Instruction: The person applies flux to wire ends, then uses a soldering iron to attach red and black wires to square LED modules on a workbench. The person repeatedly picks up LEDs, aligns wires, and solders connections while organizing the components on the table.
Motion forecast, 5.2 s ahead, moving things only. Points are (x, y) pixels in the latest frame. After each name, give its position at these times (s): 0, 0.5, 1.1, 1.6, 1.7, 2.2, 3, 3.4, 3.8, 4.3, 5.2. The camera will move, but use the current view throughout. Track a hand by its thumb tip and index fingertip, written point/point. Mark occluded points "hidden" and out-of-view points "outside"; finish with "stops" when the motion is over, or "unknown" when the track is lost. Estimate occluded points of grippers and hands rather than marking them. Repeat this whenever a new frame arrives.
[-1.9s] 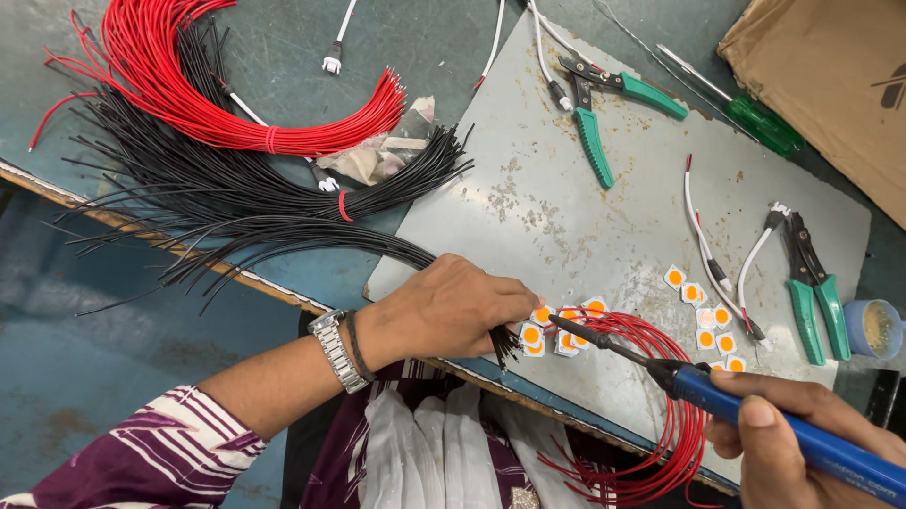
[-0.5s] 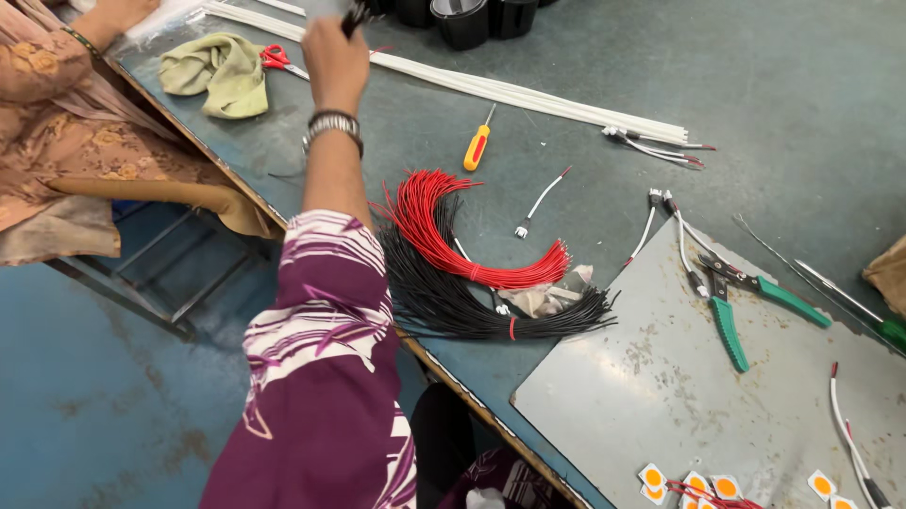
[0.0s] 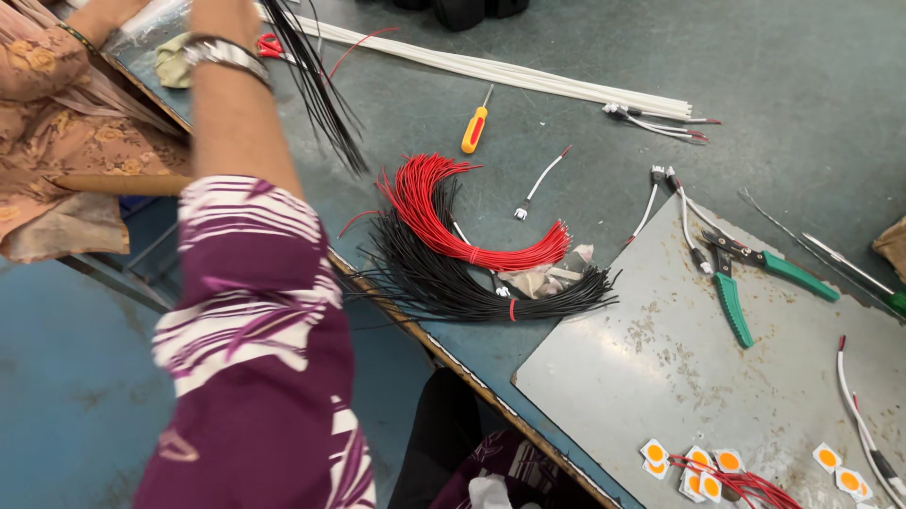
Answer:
blue soldering iron: hidden hidden outside (846, 491) (856, 504) (888, 503) (780, 493) outside (849, 472) outside outside
small bunch of black wires: (425, 55) (541, 129) (645, 397) (526, 387) (540, 382) (583, 386) (584, 408) (588, 407) (592, 406) (585, 414) (580, 428)
bunch of LED modules with red wires: (750, 485) (750, 485) (750, 485) (750, 485) (750, 485) (784, 496) outside (767, 508) (788, 473) (792, 479) (792, 479)

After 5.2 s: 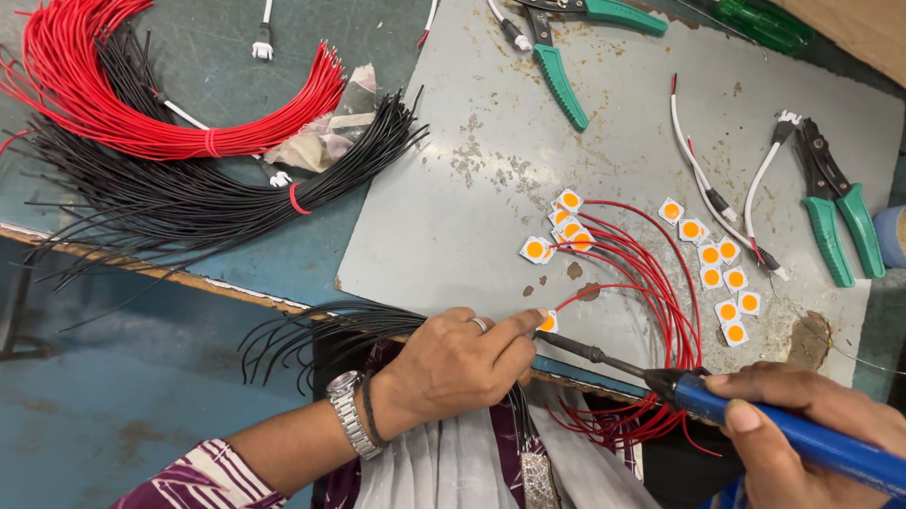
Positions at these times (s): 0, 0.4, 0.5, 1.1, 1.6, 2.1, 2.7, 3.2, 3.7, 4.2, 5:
blue soldering iron: (705, 397) (693, 394) (695, 392) (730, 388) (694, 392) (734, 394) (890, 310) (673, 265) (762, 325) (677, 343) (718, 344)
small bunch of black wires: (408, 321) (406, 323) (405, 322) (406, 322) (406, 324) (408, 325) (352, 296) (380, 270) (402, 264) (393, 267) (392, 267)
square LED module with red wire: (545, 321) (546, 322) (545, 322) (545, 322) (545, 323) (547, 322) (540, 284) stops
left hand: (527, 362)/(506, 354) (526, 363)/(504, 353) (525, 361)/(504, 353) (527, 363)/(507, 350) (528, 366)/(507, 349) (533, 368)/(511, 349) (493, 272)/(491, 255) (513, 302)/(509, 289) (509, 302)/(508, 284) (503, 298)/(499, 288) (497, 299)/(502, 287)
right hand: (738, 396)/(736, 384) (720, 398)/(719, 374) (736, 402)/(732, 377) (763, 390)/(759, 374) (714, 397)/(717, 373) (777, 411)/(769, 391) (872, 390)/(882, 344) (630, 318)/(653, 292) (804, 371)/(811, 339) (695, 351)/(698, 330) (755, 356)/(746, 334)

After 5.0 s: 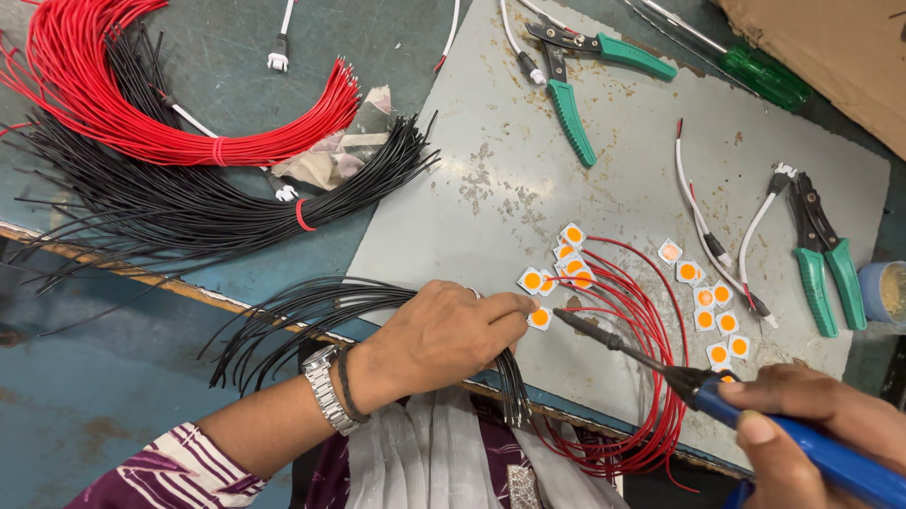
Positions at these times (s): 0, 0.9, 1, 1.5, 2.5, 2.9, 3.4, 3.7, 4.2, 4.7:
blue soldering iron: (716, 397) (734, 306) (643, 267) (622, 238) (584, 258) (631, 276) (691, 390) (648, 375) (621, 369) (628, 369)
small bunch of black wires: (399, 296) (356, 256) (367, 250) (379, 243) (404, 237) (396, 243) (389, 248) stops
bunch of LED modules with red wires: (633, 294) (633, 294) (633, 294) (615, 283) (632, 280) (623, 285) stops
square LED module with red wire: (539, 318) (524, 190) (523, 189) (504, 181) stops
square LED module with red wire: hidden (540, 278) (540, 278) (544, 268) (535, 281) (524, 293) (518, 296) stops
left hand: (503, 335)/(508, 324) (497, 221)/(505, 195) (498, 228)/(509, 204) (488, 271)/(511, 253) (503, 293)/(500, 284) (489, 311)/(485, 295) (480, 317)/(484, 292) (477, 321)/(482, 293) stops
right hand: (752, 413)/(745, 390) (705, 338)/(725, 306) (610, 331)/(629, 310) (583, 293)/(607, 267) (555, 303)/(572, 282) (605, 321)/(618, 294) (730, 396)/(721, 371) (669, 373)/(667, 355) (636, 372)/(632, 353) (642, 374)/(638, 354)

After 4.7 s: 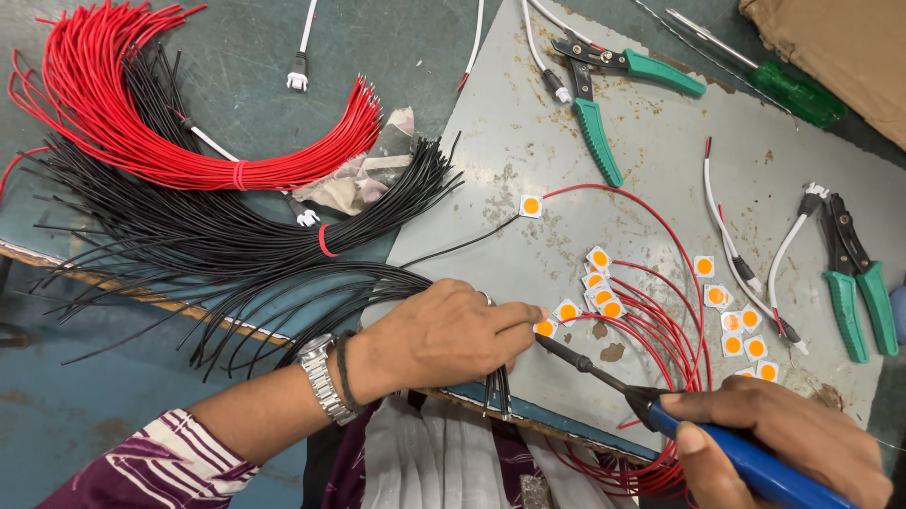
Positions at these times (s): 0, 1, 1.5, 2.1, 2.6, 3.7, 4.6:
blue soldering iron: (671, 417) (736, 420) (618, 305) (627, 312) (629, 311) (691, 426) (693, 427)
small bunch of black wires: (413, 284) (414, 286) (388, 272) (426, 278) (436, 278) (419, 282) (427, 289)
square LED module with red wire: (545, 328) (548, 329) (560, 256) (574, 254) stops
square LED module with red wire: (566, 312) (566, 312) (569, 315) (560, 330) stops
left hand: (507, 356)/(510, 334) (512, 364)/(509, 337) (503, 286)/(516, 258) (525, 339)/(547, 322) (532, 356)/(529, 341) (518, 354)/(529, 336) (526, 365)/(529, 345)
right hand: (686, 423)/(681, 402) (776, 425)/(769, 412) (607, 353)/(614, 336) (594, 346)/(616, 331) (595, 343)/(619, 329) (714, 421)/(709, 408) (712, 421)/(710, 409)

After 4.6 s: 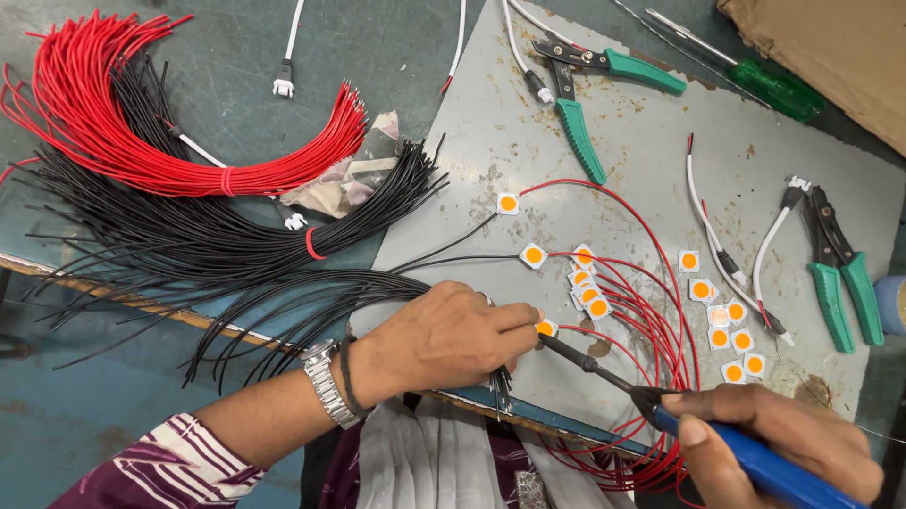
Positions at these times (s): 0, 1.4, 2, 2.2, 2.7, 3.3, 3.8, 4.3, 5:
blue soldering iron: (671, 417) (798, 375) (736, 329) (722, 300) (714, 305) (677, 242) (635, 306) (597, 306) (766, 370)
small bunch of black wires: (411, 288) (418, 294) (346, 290) (351, 287) (347, 290) (399, 315) (391, 288) (393, 271) (375, 271)
bunch of LED modules with red wires: (644, 311) (644, 311) (644, 311) (644, 311) (645, 317) (644, 315) (612, 330) (641, 332) (619, 344)
square LED module with red wire: (545, 329) (545, 330) (445, 144) (458, 143) stops
square LED module with red wire: hidden hidden hidden hidden hidden hidden (554, 304) (535, 303) (516, 308)
left hand: (509, 361)/(512, 341) (516, 362)/(523, 344) (472, 204)/(456, 180) (474, 198)/(464, 183) (469, 201)/(458, 188) (531, 337)/(568, 301) (514, 311)/(527, 290) (503, 325)/(498, 313) (473, 320)/(494, 306)
right hand: (690, 411)/(688, 399) (842, 415)/(834, 386) (694, 373)/(703, 356) (644, 340)/(690, 326) (651, 339)/(688, 328) (617, 298)/(657, 267) (590, 346)/(616, 326) (561, 346)/(574, 325) (768, 405)/(780, 377)

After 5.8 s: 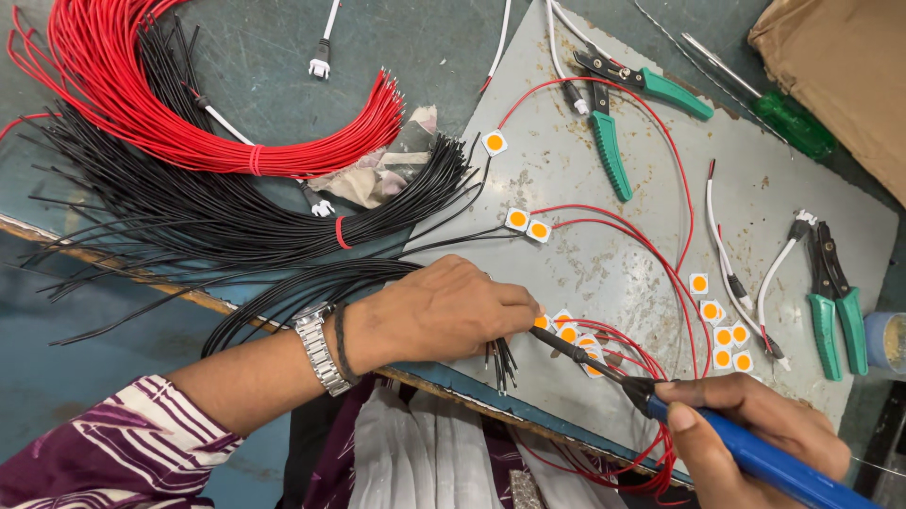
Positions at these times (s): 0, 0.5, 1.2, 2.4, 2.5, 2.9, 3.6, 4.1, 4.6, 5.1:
blue soldering iron: (670, 409) (659, 400) (664, 395) (658, 346) (653, 342) (635, 341) (643, 347) (677, 328) (768, 419) (706, 410)
small bunch of black wires: (402, 270) (402, 273) (406, 276) (386, 269) (385, 276) (406, 297) (461, 295) (481, 327) (496, 330) (491, 356)
bunch of LED modules with red wires: (637, 358) (637, 358) (637, 358) (624, 373) (626, 375) (638, 364) (641, 380) (660, 381) (684, 401) (663, 389)
square LED module with red wire: (541, 322) (541, 322) (541, 322) (542, 263) (545, 269) (553, 284) stops
square LED module with red wire: hidden hidden hidden hidden hidden hidden hidden (634, 379) (632, 387) (618, 416)
left hand: (492, 329)/(513, 322) (496, 327)/(513, 324) (500, 329)/(518, 323) (506, 274)/(520, 245) (505, 282)/(528, 254) (519, 297)/(564, 277) (566, 360)/(563, 351) (585, 422)/(582, 403) (585, 415)/(597, 397) (582, 438)/(586, 425)
right hand: (676, 405)/(677, 389) (661, 393)/(661, 376) (663, 390)/(665, 374) (599, 380)/(639, 356) (587, 375)/(631, 352) (590, 371)/(621, 355) (614, 376)/(633, 362) (647, 356)/(669, 345) (663, 434)/(744, 420) (658, 419)/(694, 416)

